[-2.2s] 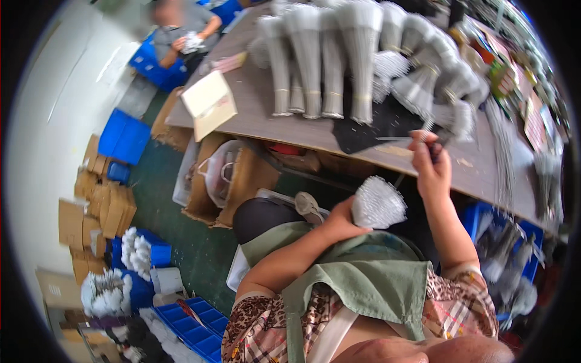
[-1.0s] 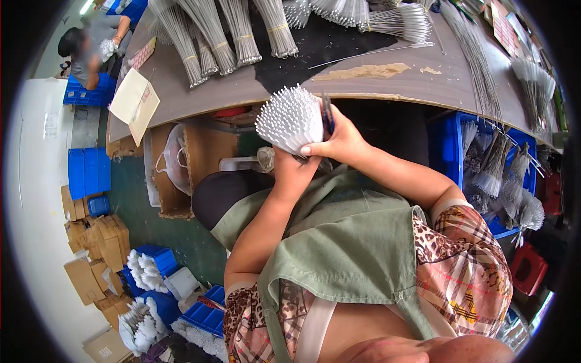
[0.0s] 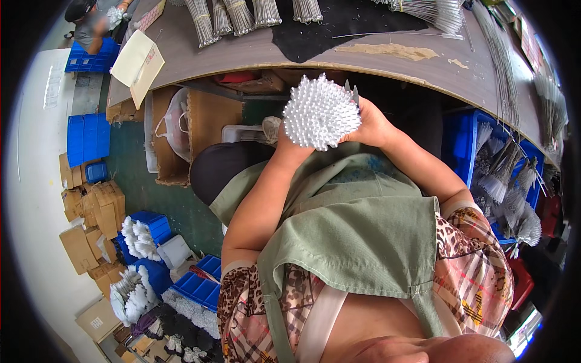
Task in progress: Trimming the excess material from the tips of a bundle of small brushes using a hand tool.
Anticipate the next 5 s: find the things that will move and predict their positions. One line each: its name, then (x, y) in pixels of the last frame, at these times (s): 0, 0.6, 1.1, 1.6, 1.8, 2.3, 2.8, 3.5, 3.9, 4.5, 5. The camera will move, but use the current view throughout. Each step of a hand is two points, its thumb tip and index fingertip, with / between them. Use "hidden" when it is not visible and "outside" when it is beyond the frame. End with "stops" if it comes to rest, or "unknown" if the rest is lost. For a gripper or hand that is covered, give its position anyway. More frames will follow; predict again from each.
bundle of white-bristled wire brushes: (321, 114) (316, 116) (311, 119) (313, 120) (316, 119) (340, 116) (333, 125) (334, 115) (323, 111) (351, 106) (428, 33)
blue-handled thread snips: (352, 96) (404, 91) (385, 126) (352, 132) (377, 118) (395, 112) (354, 97) (515, 48) (469, 73) hidden hidden
single thin wire brush: hidden hidden hidden hidden hidden (381, 54) (347, 41) (502, 55) hidden hidden hidden
left hand: (332, 120)/(330, 94) (311, 115)/(306, 97) (302, 122)/(307, 98) (306, 125)/(310, 103) (310, 125)/(311, 102) (324, 128)/(320, 107) (338, 139)/(326, 111) (338, 140)/(334, 110) (347, 134)/(351, 103) (363, 143)/(352, 112) (311, 284)/(346, 266)
right hand: (333, 145)/(325, 90) (370, 113)/(366, 90) (357, 130)/(356, 123) (358, 132)/(352, 121) (380, 112)/(377, 103) (367, 98)/(365, 85) (341, 98)/(347, 88) (507, 40)/(507, 38) (445, 79)/(438, 58) (353, 146)/(343, 91) (448, 42)/(417, 24)

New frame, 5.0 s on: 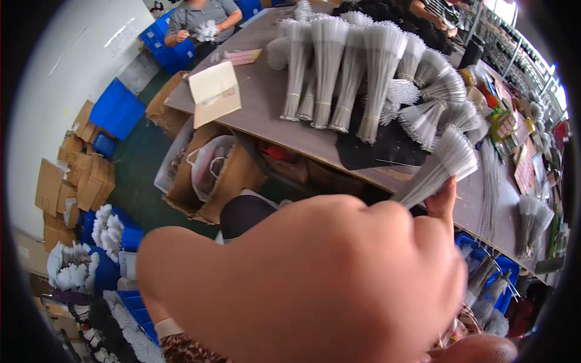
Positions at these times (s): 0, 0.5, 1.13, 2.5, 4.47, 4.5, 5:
bundle of white-bristled wire brushes: (439, 169) (423, 174) (426, 173) (415, 174) (419, 179) (417, 180) (364, 200)
left hand: (382, 253)/(409, 224) (474, 283)/(496, 246) (488, 303)/(528, 284) (254, 192)/(244, 191) (267, 268)/(263, 265) (275, 256)/(271, 250) (374, 233)/(374, 206)
right hand: (451, 177)/(434, 160) (443, 171)/(427, 154) (444, 168)/(429, 154) (439, 167)/(425, 154) (440, 178)/(428, 160) (438, 181)/(427, 162) (361, 231)/(375, 190)

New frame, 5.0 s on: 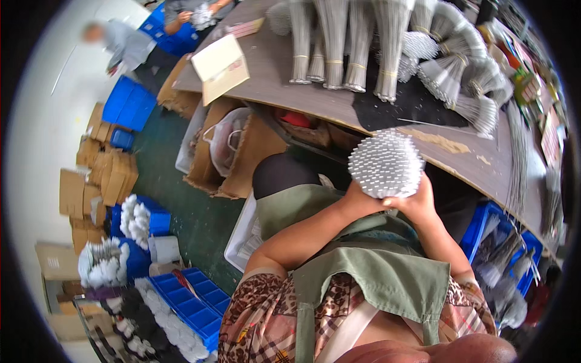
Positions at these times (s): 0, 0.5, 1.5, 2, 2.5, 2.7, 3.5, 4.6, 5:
bundle of white-bristled wire brushes: (386, 166) (370, 161) (364, 167) (366, 171) (361, 179) (360, 180) (359, 181) (364, 166) (368, 165)
blue-handled thread snips: hidden (406, 161) (397, 166) (398, 167) (400, 173) (399, 174) (395, 174) (412, 161) (416, 153)
left hand: (399, 203)/(397, 172) (383, 185)/(386, 161) (377, 183)/(380, 162) (377, 177)/(381, 158) (374, 176)/(378, 168) (378, 190)/(380, 177) (377, 194)/(382, 179) (375, 196)/(376, 164) (377, 200)/(380, 172)
right hand: (384, 202)/(397, 155) (382, 193)/(386, 147) (376, 194)/(379, 154) (378, 197)/(380, 154) (376, 204)/(381, 157) (376, 204)/(380, 159) (375, 203)/(377, 162) (396, 179)/(391, 151) (393, 167)/(395, 153)

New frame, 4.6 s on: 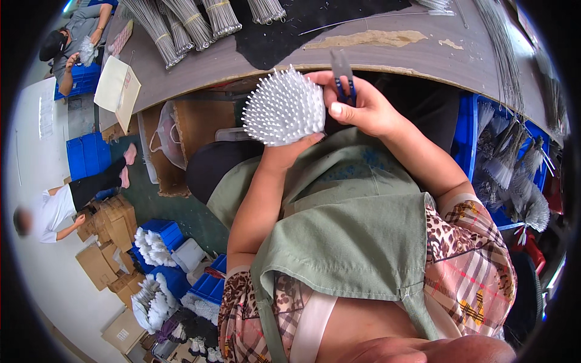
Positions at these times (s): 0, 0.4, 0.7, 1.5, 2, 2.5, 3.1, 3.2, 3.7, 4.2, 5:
bundle of white-bristled wire brushes: (286, 111) (288, 108) (309, 108) (309, 104) (315, 106) (305, 95) (299, 99) (300, 98) (285, 98) (330, 93) (307, 96)
blue-handled thread snips: (343, 80) (343, 68) (350, 91) (360, 72) (373, 89) (356, 63) (311, 22) (312, 5) (348, 64) outside hidden
single thin wire brush: hidden hidden hidden hidden (353, 109) (331, 79) (284, 26) (278, 4) (317, 11) (367, 81) hidden
left hand: (321, 135)/(306, 96) (323, 140)/(316, 102) (330, 142)/(324, 110) (330, 133)/(322, 105) (336, 142)/(331, 109) (335, 133)/(325, 93) (337, 131)/(331, 98) (337, 128)/(330, 97) (316, 115)/(307, 85) (350, 130)/(337, 95) (334, 116)/(320, 91)
right hand: (327, 115)/(309, 79) (317, 101)/(312, 82) (342, 95)/(332, 83) (341, 89)/(345, 84) (350, 98)/(348, 100) (333, 64)/(325, 70) (286, 29)/(290, 34) (277, 11)/(280, 22) (321, 69)/(321, 76) outside (519, 47)/(519, 39)

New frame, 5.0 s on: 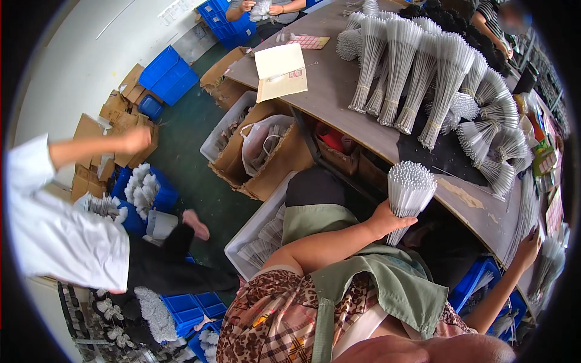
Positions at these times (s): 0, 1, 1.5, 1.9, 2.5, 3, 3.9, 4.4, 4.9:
bundle of white-bristled wire brushes: (407, 200) (400, 209) (399, 211) (398, 211) (395, 214) (395, 215) (397, 209) (399, 205) (423, 178)
blue-handled thread snips: hidden (434, 217) (430, 217) (429, 217) (427, 219) (426, 220) (426, 216) (428, 212) (468, 187)
left hand: (414, 221)/(413, 202) (398, 216)/(404, 205) (395, 205)/(406, 199) (391, 197)/(401, 193) (401, 226)/(415, 211) (392, 211)/(404, 207) (403, 212)/(410, 199) (404, 216)/(414, 202) (417, 224)/(425, 182)
right hand: (532, 230)/(536, 225) (405, 234)/(421, 197) (404, 233)/(419, 198) (402, 232)/(418, 198) (401, 236)/(417, 200) (399, 236)/(416, 201) (399, 232)/(415, 198) (403, 226)/(416, 196) (438, 204)/(450, 163)

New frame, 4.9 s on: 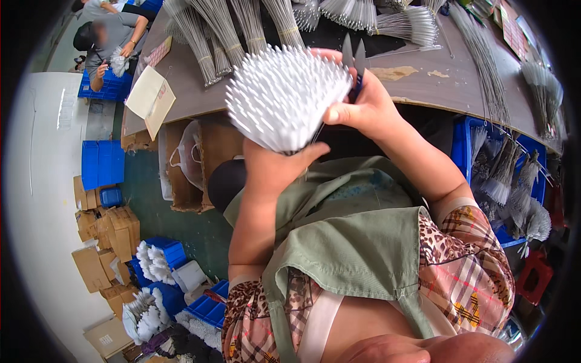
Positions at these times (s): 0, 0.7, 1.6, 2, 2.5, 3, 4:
bundle of white-bristled wire brushes: (287, 102) (279, 148) (281, 140) (285, 140) (289, 140) (288, 143) (299, 145)
blue-handled thread snips: (354, 67) (305, 67) (316, 65) (314, 66) (321, 65) (321, 64) (338, 67)
left hand: (325, 149)/(298, 100) (299, 157)/(293, 142) (299, 154)/(296, 141) (302, 153)/(300, 138) (303, 157)/(304, 142) (301, 155)/(300, 141) (308, 158)/(309, 144)
right hand: (321, 118)/(312, 58) (289, 89)/(294, 84) (301, 91)/(302, 88) (296, 89)/(307, 90) (303, 85)/(307, 88) (308, 87)/(311, 87) (321, 86)/(328, 94)

